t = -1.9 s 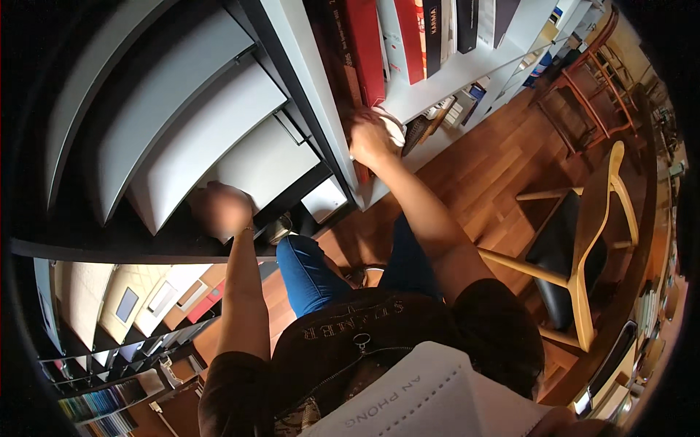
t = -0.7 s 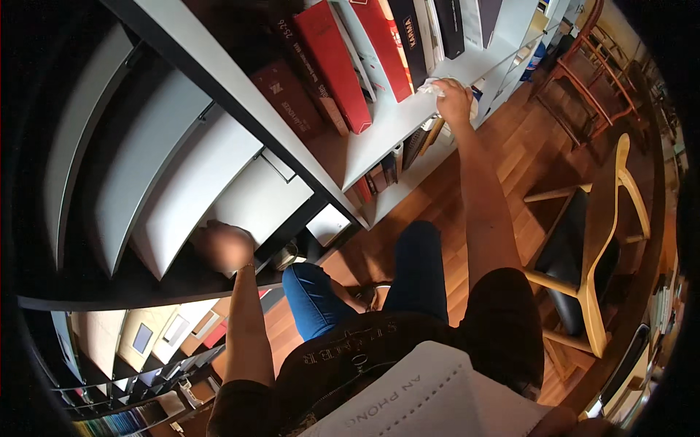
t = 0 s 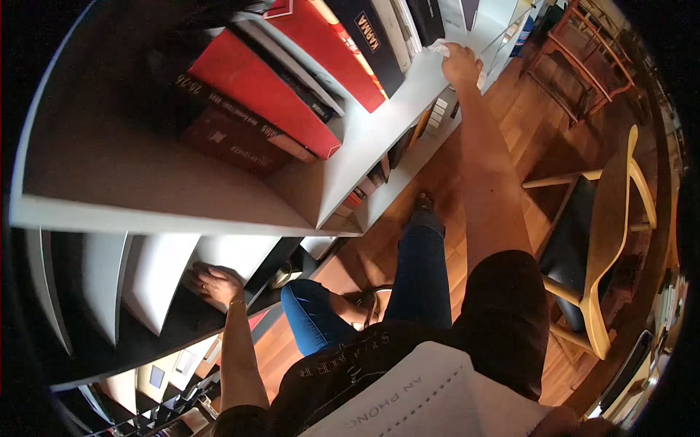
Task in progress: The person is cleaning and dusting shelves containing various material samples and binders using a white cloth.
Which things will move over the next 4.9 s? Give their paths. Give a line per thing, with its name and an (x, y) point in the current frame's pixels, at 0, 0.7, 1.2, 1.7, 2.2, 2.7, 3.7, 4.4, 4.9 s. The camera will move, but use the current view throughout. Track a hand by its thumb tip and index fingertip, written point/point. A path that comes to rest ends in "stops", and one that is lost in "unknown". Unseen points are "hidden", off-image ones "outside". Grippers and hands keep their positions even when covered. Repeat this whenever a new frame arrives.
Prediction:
white cleaning cloth: (442, 50) (461, 31) (438, 58) (406, 94) (329, 219) (275, 213) (258, 209) hidden (136, 195)
left hand: (210, 268)/(196, 269) (218, 272)/(198, 276) (214, 267)/(200, 266) (216, 258)/(202, 260) (219, 255)/(205, 256) (223, 253)/(208, 252) (221, 251)/(211, 251) unknown
right hand: (447, 57)/(445, 45) (466, 41)/(462, 29) (437, 70)/(437, 57) (394, 113)/(400, 97) (328, 230)/(323, 211) (296, 222)/(256, 208) (273, 210)/(245, 203) unknown

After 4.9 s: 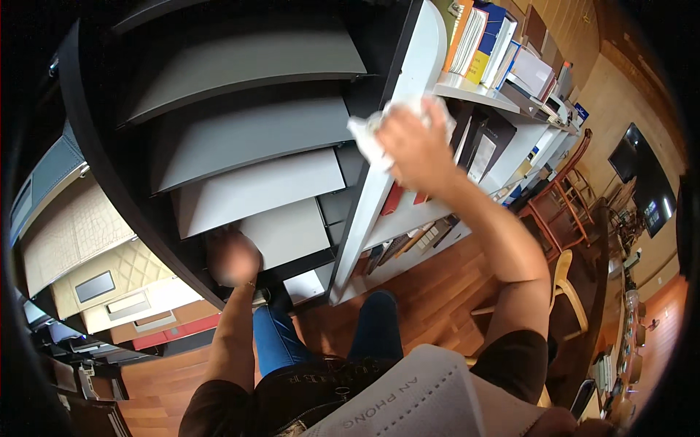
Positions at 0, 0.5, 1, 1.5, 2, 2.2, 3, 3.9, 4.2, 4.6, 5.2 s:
white cleaning cloth: (377, 137) (433, 72) (386, 163) (358, 260) (341, 291) (337, 273) (325, 264) stops
right hand: (389, 147)/(385, 134) (447, 45)/(452, 21) (367, 202)/(363, 193) (347, 280)/(346, 274) (326, 306)/(323, 305) (337, 291)/(326, 277) (332, 273)/(326, 253) (329, 266)/(326, 252) (333, 272)/(323, 254) (329, 269)/(325, 253) (326, 270)/(327, 250)

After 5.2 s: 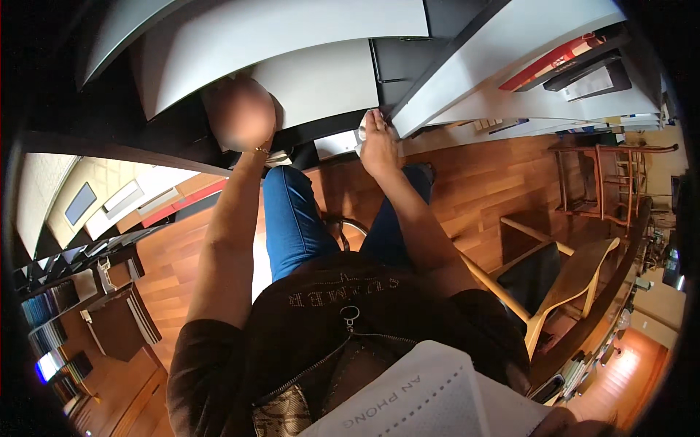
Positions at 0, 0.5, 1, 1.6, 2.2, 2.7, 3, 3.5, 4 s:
white cleaning cloth: (365, 130) (367, 146) (333, 164) (404, 146) (399, 102) (419, 75) outside hidden hidden
left hand: (261, 91)/(238, 82) (262, 92)/(239, 84) (272, 106)/(247, 90) (397, 132)/(395, 102) (409, 106)/(417, 84) (420, 76)/(438, 50) unknown
right hand: (365, 135)/(370, 110) (370, 139)/(371, 117) (329, 154)/(320, 130) (407, 142)/(428, 116) (487, 4)/outside (501, 23)/(483, 1) (512, 33)/outside (523, 38)/(522, 5) unknown

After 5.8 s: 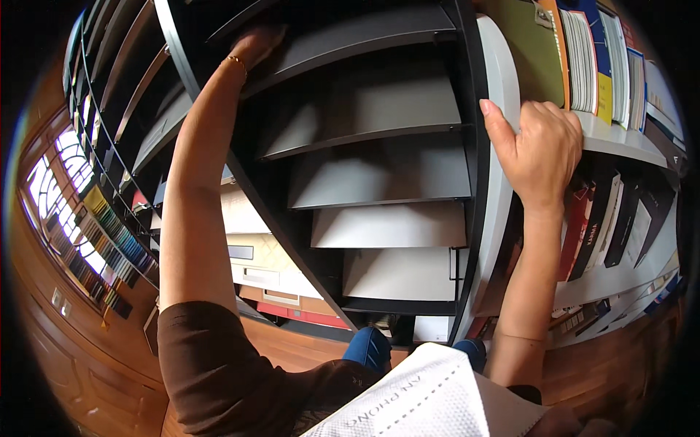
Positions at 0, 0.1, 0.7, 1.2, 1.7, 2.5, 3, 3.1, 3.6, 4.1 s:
white cleaning cloth: hidden hidden hidden (389, 23) (305, 116) hidden hidden hidden hidden (362, 67)
left hand: (289, 28)/(281, 21) (279, 26)/(269, 24) (401, 3)/outside (393, 28)/(396, 15) (317, 125)/(330, 107) (373, 49)/(369, 40) (402, 54)/(396, 42) (356, 52)/(356, 41) (294, 77)/(293, 67) (378, 70)/(380, 58)
right hand: (484, 105)/(523, 138) (479, 104)/(519, 136) (492, 108)/(528, 138) (494, 111)/(529, 139) (485, 110)/(527, 139) (482, 114)/(511, 128) (475, 116)/(508, 127) (477, 118)/(510, 130) (474, 104)/(501, 114) (470, 106)/(498, 115)

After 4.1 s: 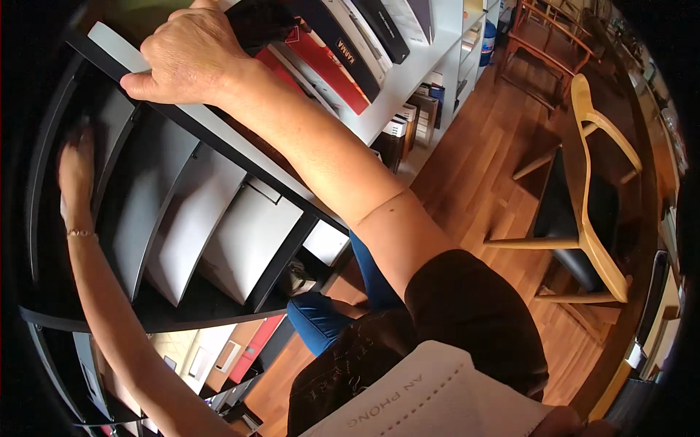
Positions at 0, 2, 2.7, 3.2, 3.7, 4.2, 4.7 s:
white cleaning cloth: (77, 147) hidden (98, 148) (79, 235) (115, 267) (115, 226) (120, 183)
right hand: (133, 88)/(164, 64) (107, 106)/(136, 76) (148, 74)/(177, 52) (139, 81)/(169, 57) (136, 73)/(165, 55) (131, 66)/(163, 53) (140, 70)/(181, 48)

